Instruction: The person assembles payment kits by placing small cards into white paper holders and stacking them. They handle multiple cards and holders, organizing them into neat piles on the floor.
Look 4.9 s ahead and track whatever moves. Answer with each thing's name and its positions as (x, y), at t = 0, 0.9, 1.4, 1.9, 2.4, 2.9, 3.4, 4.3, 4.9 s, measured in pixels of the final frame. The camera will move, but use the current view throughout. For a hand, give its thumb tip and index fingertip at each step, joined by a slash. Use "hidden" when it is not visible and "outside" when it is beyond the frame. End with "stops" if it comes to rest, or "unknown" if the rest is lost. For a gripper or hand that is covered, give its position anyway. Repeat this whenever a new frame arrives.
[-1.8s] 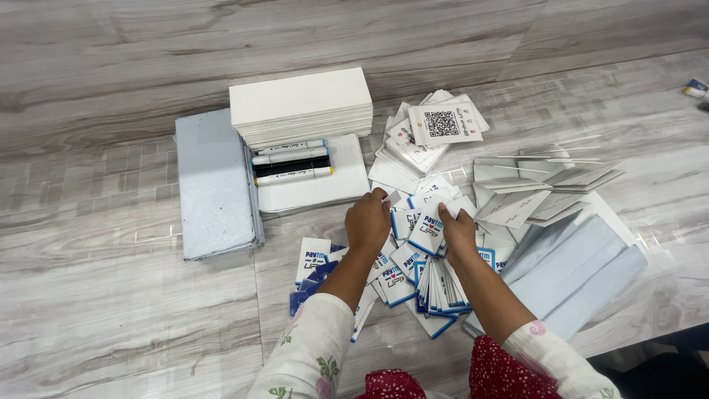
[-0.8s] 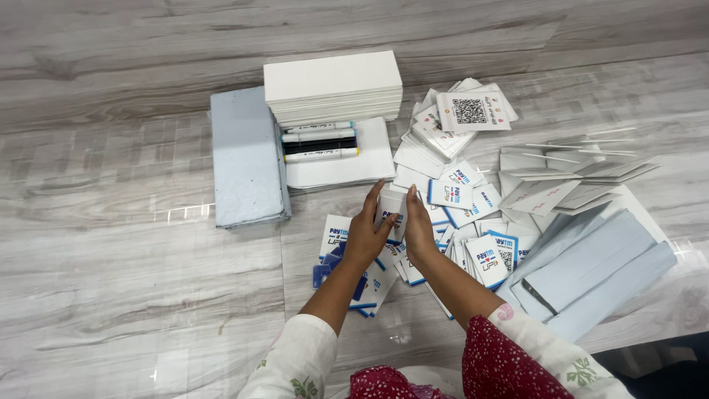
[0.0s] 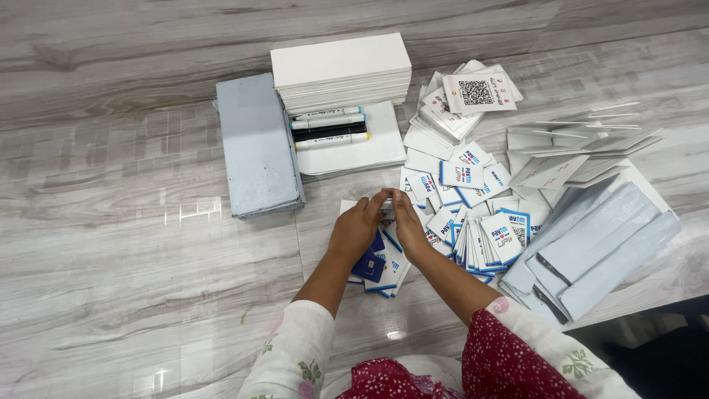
small stack of Paytm cards: (387, 207) (379, 188) (381, 153) (381, 160) (386, 156) (405, 134) (417, 124) (411, 118) (414, 119)
stack of BHIM UPI QR cards: (476, 92) (476, 92) (476, 92) (476, 92) (502, 88) stops
stack of BHIM UPI QR cards: (448, 115) (448, 115) (448, 115) (453, 114) (491, 126) stops
loose pile of white paper sleeves: (428, 142) (428, 142) (419, 140) (426, 146) (443, 128) (463, 134) (472, 151) stops
loose pile of Paytm cards: (441, 238) (441, 238) (441, 238) (441, 238) (441, 238) (441, 238) (441, 238) (441, 238) (420, 232)
left hand: (382, 216)/(385, 191) (371, 198)/(366, 185) (374, 164)/(368, 154) (373, 170)/(366, 161) (378, 167)/(372, 158) (398, 143)/(387, 132) (412, 130)/(400, 121) (407, 141)/(402, 131) (380, 284)/(357, 226)
right hand: (399, 192)/(384, 191) (395, 192)/(383, 198) (422, 150)/(419, 138) (409, 135)/(402, 119) (444, 147)/(442, 133) (442, 164)/(438, 147) (431, 139)/(425, 138) (424, 136)/(430, 123) (404, 277)/(400, 228)

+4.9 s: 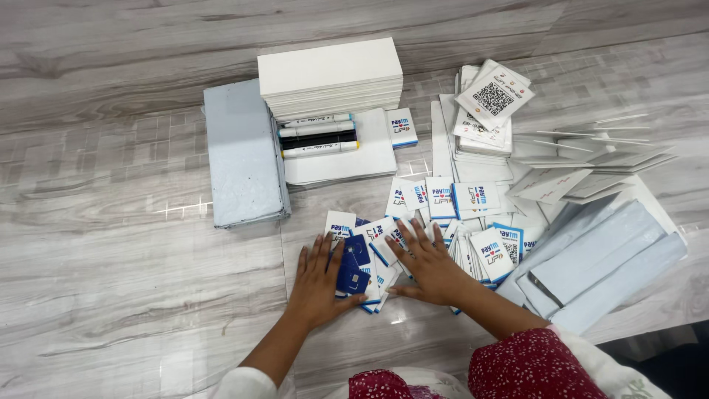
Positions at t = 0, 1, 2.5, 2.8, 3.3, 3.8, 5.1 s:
small stack of Paytm cards: hidden hidden (385, 220) (387, 227) (380, 228) (409, 223) (391, 212)
bunch of dark blue SIM cards: (351, 266) (294, 255) (301, 251) stops
loose pile of Paytm cards: (410, 244) (409, 237) (435, 236) (435, 237) (434, 239) (438, 238) (448, 240)
left hand: (365, 298)/(343, 239) (357, 268)/(356, 242) (374, 236)/(395, 206) (371, 241)/(385, 201) (362, 236)/(372, 212) (405, 232)/(405, 212) (394, 216)/(387, 199)
right hand: (390, 292)/(388, 240) (388, 255)/(396, 213) (414, 243)/(408, 218) (412, 243)/(409, 218) (415, 236)/(412, 208) (428, 230)/(424, 209) (403, 232)/(406, 189)

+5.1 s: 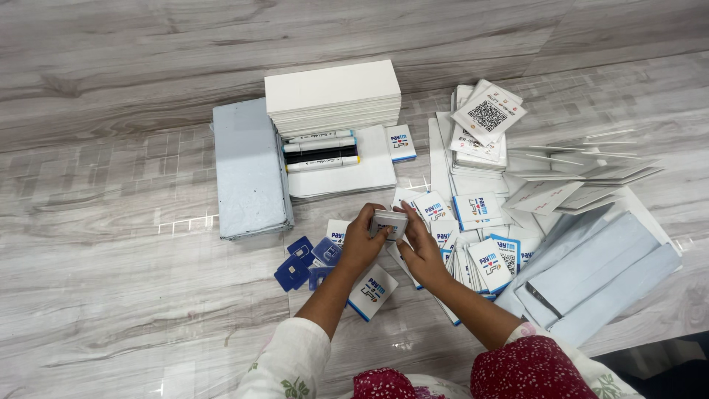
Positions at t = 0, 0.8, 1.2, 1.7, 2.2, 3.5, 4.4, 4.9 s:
small stack of Paytm cards: (388, 224) (387, 224) (387, 205) (408, 172) (418, 151) (402, 146) stops
stack of BHIM UPI QR cards: (487, 115) (487, 115) (487, 115) (487, 115) (487, 115) (491, 112) (476, 148) (479, 163)
stack of BHIM UPI QR cards: (479, 149) (479, 149) (479, 149) (479, 149) (479, 149) (479, 144) (467, 186) (470, 175)
left hand: (391, 228)/(385, 212) (387, 235)/(384, 208) (393, 216)/(383, 199) (410, 184)/(381, 156) (400, 181)/(397, 165) (428, 183)/(427, 155) (453, 189)/(447, 174) (465, 206)/(467, 180)
right hand: (400, 244)/(402, 202) (394, 239)/(404, 202) (405, 216)/(398, 225) (427, 181)/(422, 187) (431, 156)/(428, 162) (461, 160)/(480, 135) (471, 197)/(479, 183) (471, 177)/(488, 161)

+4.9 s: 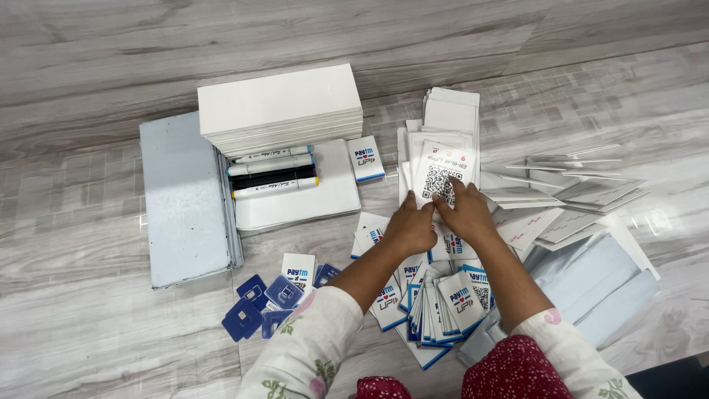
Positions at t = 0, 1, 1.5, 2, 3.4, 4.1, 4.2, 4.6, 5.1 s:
stack of BHIM UPI QR cards: (443, 183) (408, 223) (367, 261) (350, 262) (328, 243) (319, 227) (322, 228) (321, 245) (283, 215)
stack of BHIM UPI QR cards: (433, 196) (436, 171) (432, 188) stops
left hand: (428, 232)/(430, 201) (389, 233)/(369, 216) (354, 275)/(338, 259) (299, 278)/(301, 270) (294, 245)/(294, 236) (293, 230)/(286, 226) (284, 225)/(278, 220) (273, 265)/(277, 247) (236, 248)/(237, 233)
right hand: (435, 198)/(454, 178) (412, 255)/(404, 233) (367, 279)/(362, 258) (394, 274)/(393, 214) (361, 247)/(356, 242) (362, 236)/(356, 241) (361, 233)/(355, 242) (354, 225)/(354, 232) (287, 236)/(293, 224)

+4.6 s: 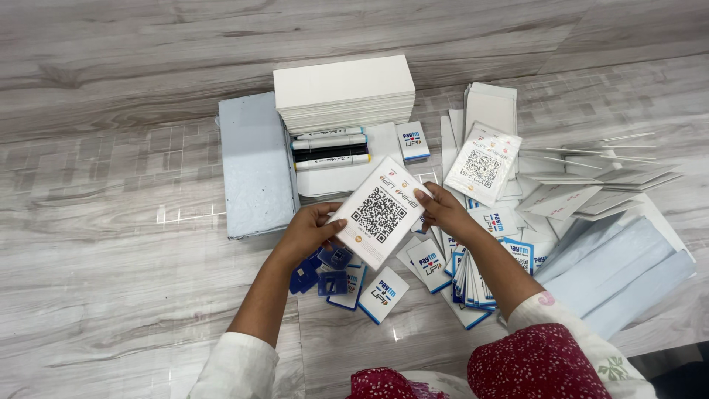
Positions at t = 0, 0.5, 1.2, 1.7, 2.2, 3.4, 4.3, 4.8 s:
stack of BHIM UPI QR cards: (378, 214) (343, 185) (347, 96) (338, 79) stops
stack of BHIM UPI QR cards: (482, 166) (482, 166) (482, 166) (482, 166) (482, 166) (449, 204) (408, 202) (387, 184)
left hand: (344, 221)/(345, 208) (312, 204)/(310, 193) (317, 107)/(311, 93) (317, 98)/(312, 74) (430, 188)/(432, 172) (428, 202)/(409, 169) (398, 209)/(395, 187) (364, 193)/(362, 189)
right hand: (417, 190)/(414, 199) (356, 197)/(359, 189) (357, 125)/(355, 121) (360, 119)/(366, 106) (458, 188)/(485, 166) (474, 190)/(491, 164) (436, 217)/(431, 192) (422, 186)/(422, 179)

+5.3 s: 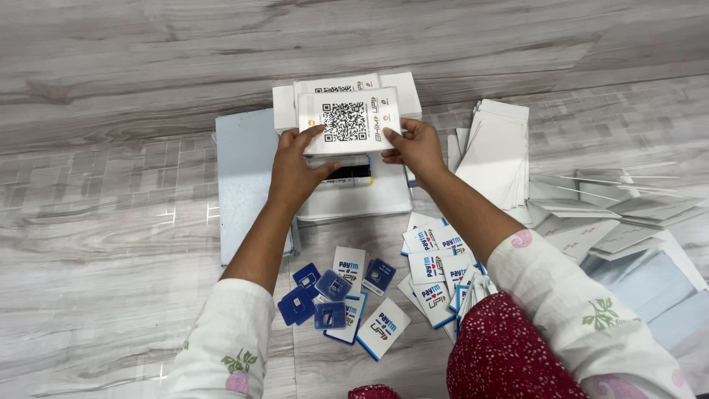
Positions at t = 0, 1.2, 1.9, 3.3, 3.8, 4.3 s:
stack of BHIM UPI QR cards: (347, 121) (340, 103) stops
loose bunch of pale blue envelopes: (659, 301) (659, 301) (616, 314) (417, 282) (410, 280) (409, 272)
left hand: (337, 168)/(320, 127) (359, 185)/(348, 155) (515, 308)/(504, 278) (354, 296)/(335, 250) (363, 293)/(329, 238) (350, 266)/(311, 218)
right hand: (386, 130)/(390, 125) (419, 215)/(419, 177) (608, 313)/(666, 332) (463, 312)/(479, 265) (460, 288)/(482, 246) (488, 253)/(511, 220)

